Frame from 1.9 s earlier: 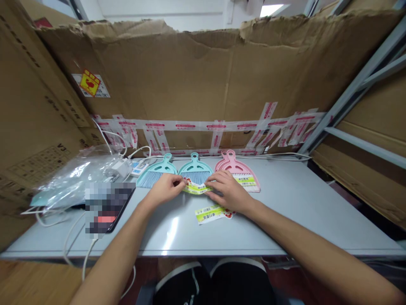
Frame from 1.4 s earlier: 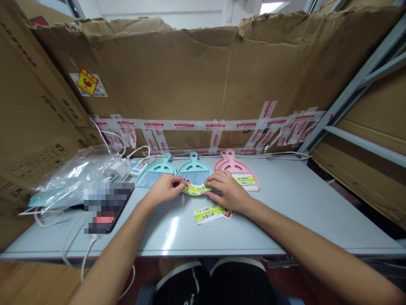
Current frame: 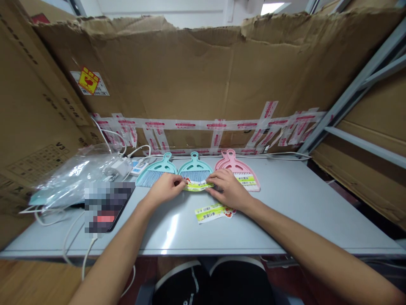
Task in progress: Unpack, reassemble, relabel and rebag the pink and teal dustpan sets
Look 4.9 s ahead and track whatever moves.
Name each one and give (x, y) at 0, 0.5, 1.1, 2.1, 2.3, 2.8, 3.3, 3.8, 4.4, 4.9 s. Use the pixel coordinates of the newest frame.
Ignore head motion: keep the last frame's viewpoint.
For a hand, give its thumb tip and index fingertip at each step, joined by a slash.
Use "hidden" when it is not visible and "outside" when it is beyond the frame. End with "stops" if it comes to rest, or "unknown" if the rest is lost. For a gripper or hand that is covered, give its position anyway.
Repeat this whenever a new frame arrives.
yellow-green paper label: (197, 186) (197, 180) (196, 178) (196, 180) (196, 179) (199, 177) (200, 178) (197, 178) stops
yellow-green paper label: (214, 213) (214, 213) (214, 213) (214, 213) (214, 213) (209, 209) (210, 209) (207, 204) (219, 195) (201, 184)
left hand: (186, 181)/(179, 191) (185, 177)/(181, 183) (182, 173)/(179, 172) (183, 177)/(184, 177) (181, 177)/(183, 175) (186, 175)/(188, 175) (192, 180)/(195, 182) (194, 181)/(196, 183) (207, 198)/(208, 171) (200, 184)/(198, 168)
right hand: (206, 189)/(204, 184) (203, 190)/(203, 179) (204, 193)/(200, 181) (204, 197)/(200, 178) (204, 208)/(195, 191) (200, 216)/(191, 207) (202, 217)/(192, 207) (203, 209)/(190, 203) (212, 178)/(211, 165) (211, 179)/(209, 169)

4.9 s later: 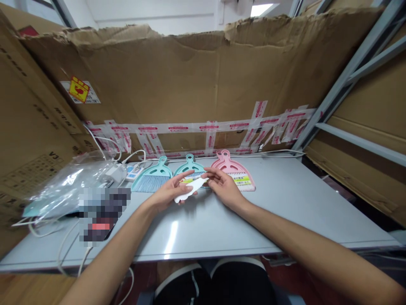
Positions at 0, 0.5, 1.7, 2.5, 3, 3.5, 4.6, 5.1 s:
yellow-green paper label: (192, 188) (193, 179) (142, 202) (144, 196) (144, 195) (147, 191) (146, 184) (146, 184)
left hand: (194, 187)/(193, 171) (181, 173)/(189, 183) (146, 188)/(139, 196) (144, 186)/(141, 191) (142, 187)/(144, 182) (145, 184)/(146, 178) (153, 169)/(156, 168) (172, 176)/(173, 177)
right hand: (205, 181)/(203, 171) (206, 178)/(211, 168) (157, 197)/(160, 200) (162, 197)/(160, 195) (163, 198)/(157, 193) (161, 198)/(160, 188) (162, 214)/(157, 212) (239, 160)/(237, 158)

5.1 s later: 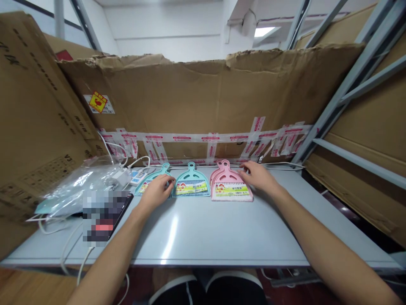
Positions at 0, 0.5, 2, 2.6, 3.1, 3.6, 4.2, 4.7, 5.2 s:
pink dustpan and brush set: (230, 184) (233, 185) (277, 177) (275, 174) (287, 180) stops
clear plastic bag: hidden hidden hidden hidden hidden hidden (92, 185) (92, 185) (125, 168)
left hand: (174, 182)/(175, 183) (174, 183)/(174, 183) (181, 183)/(180, 183) (183, 179)/(185, 178) unknown
right hand: (238, 170)/(237, 168) (239, 174)/(238, 178) (249, 183)/(245, 173) (257, 183)/(253, 173) (249, 176)/(249, 170) stops

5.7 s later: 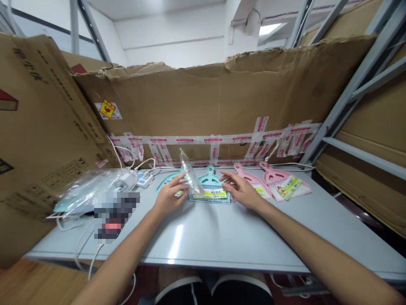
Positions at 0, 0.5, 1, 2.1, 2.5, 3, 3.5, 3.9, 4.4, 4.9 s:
clear plastic bag: (192, 176) (208, 212) (209, 214) (204, 223) (204, 223) (204, 225) (205, 223) (203, 218) (203, 216) (206, 221)
left hand: (188, 192)/(191, 190) (189, 189)/(191, 191) (188, 180)/(194, 180) (196, 194)/(196, 185) (196, 195)/(197, 185) (196, 196)/(196, 187) (193, 196)/(195, 185) (192, 191)/(191, 180) (192, 190)/(191, 180) (193, 193)/(194, 184)
right hand: (223, 184)/(219, 174) (227, 173)/(222, 171) (217, 192)/(216, 182) (252, 173)/(250, 176) (255, 169)/(253, 170) (254, 167)/(253, 168) (256, 166)/(256, 162) (255, 174)/(254, 162) (251, 171)/(253, 160) (247, 171)/(247, 164)

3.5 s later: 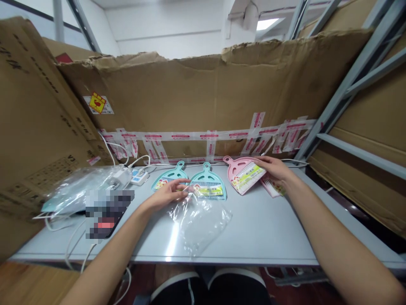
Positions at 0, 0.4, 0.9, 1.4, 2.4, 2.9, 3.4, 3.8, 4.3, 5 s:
pink dustpan and brush set: (244, 173) (241, 174) (238, 174) (240, 180) (221, 195) (218, 182) (213, 195) (211, 193) (210, 189) (208, 192)
clear plastic bag: (200, 220) (199, 215) (199, 214) (202, 218) (198, 222) (194, 201) (192, 204) (193, 199) (195, 194) (196, 195)
left hand: (189, 193)/(191, 182) (187, 188)/(187, 177) (187, 187)/(187, 177) (189, 190)/(190, 181) (185, 183)/(189, 176) (174, 180)/(187, 177) (182, 176)/(188, 173) (177, 174)/(189, 176) (186, 186)/(189, 175) (185, 190)/(189, 174)
right hand: (251, 163)/(252, 159) (250, 171)/(250, 159) (247, 168)/(249, 157) (243, 168)/(243, 161) (226, 179)/(225, 171) (227, 172)/(228, 166) (218, 181)/(220, 174) (219, 179)/(221, 172) (220, 177)/(223, 170) (217, 178)/(220, 172)

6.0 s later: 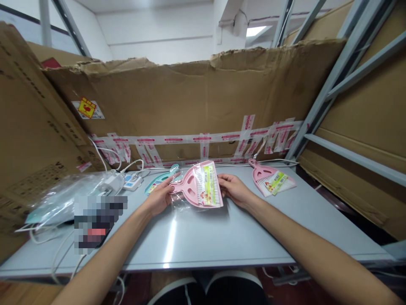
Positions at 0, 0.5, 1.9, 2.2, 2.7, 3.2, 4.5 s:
pink dustpan and brush set: (200, 186) (200, 181) (201, 187) (203, 186) (197, 178) (201, 203) (239, 179)
clear plastic bag: (196, 188) (203, 181) (207, 188) (209, 187) (202, 178) (210, 205) (248, 184)
left hand: (177, 188)/(178, 172) (175, 186)/(177, 171) (177, 188)/(180, 172) (178, 189)/(181, 173) (173, 183)/(175, 170) (175, 191)/(182, 177) (190, 207)/(194, 193)
right hand: (214, 180)/(214, 182) (221, 171)/(222, 174) (220, 171)/(226, 170) (222, 169)/(230, 166) (216, 178)/(217, 171) (231, 160)/(223, 167) (245, 168)/(245, 160)

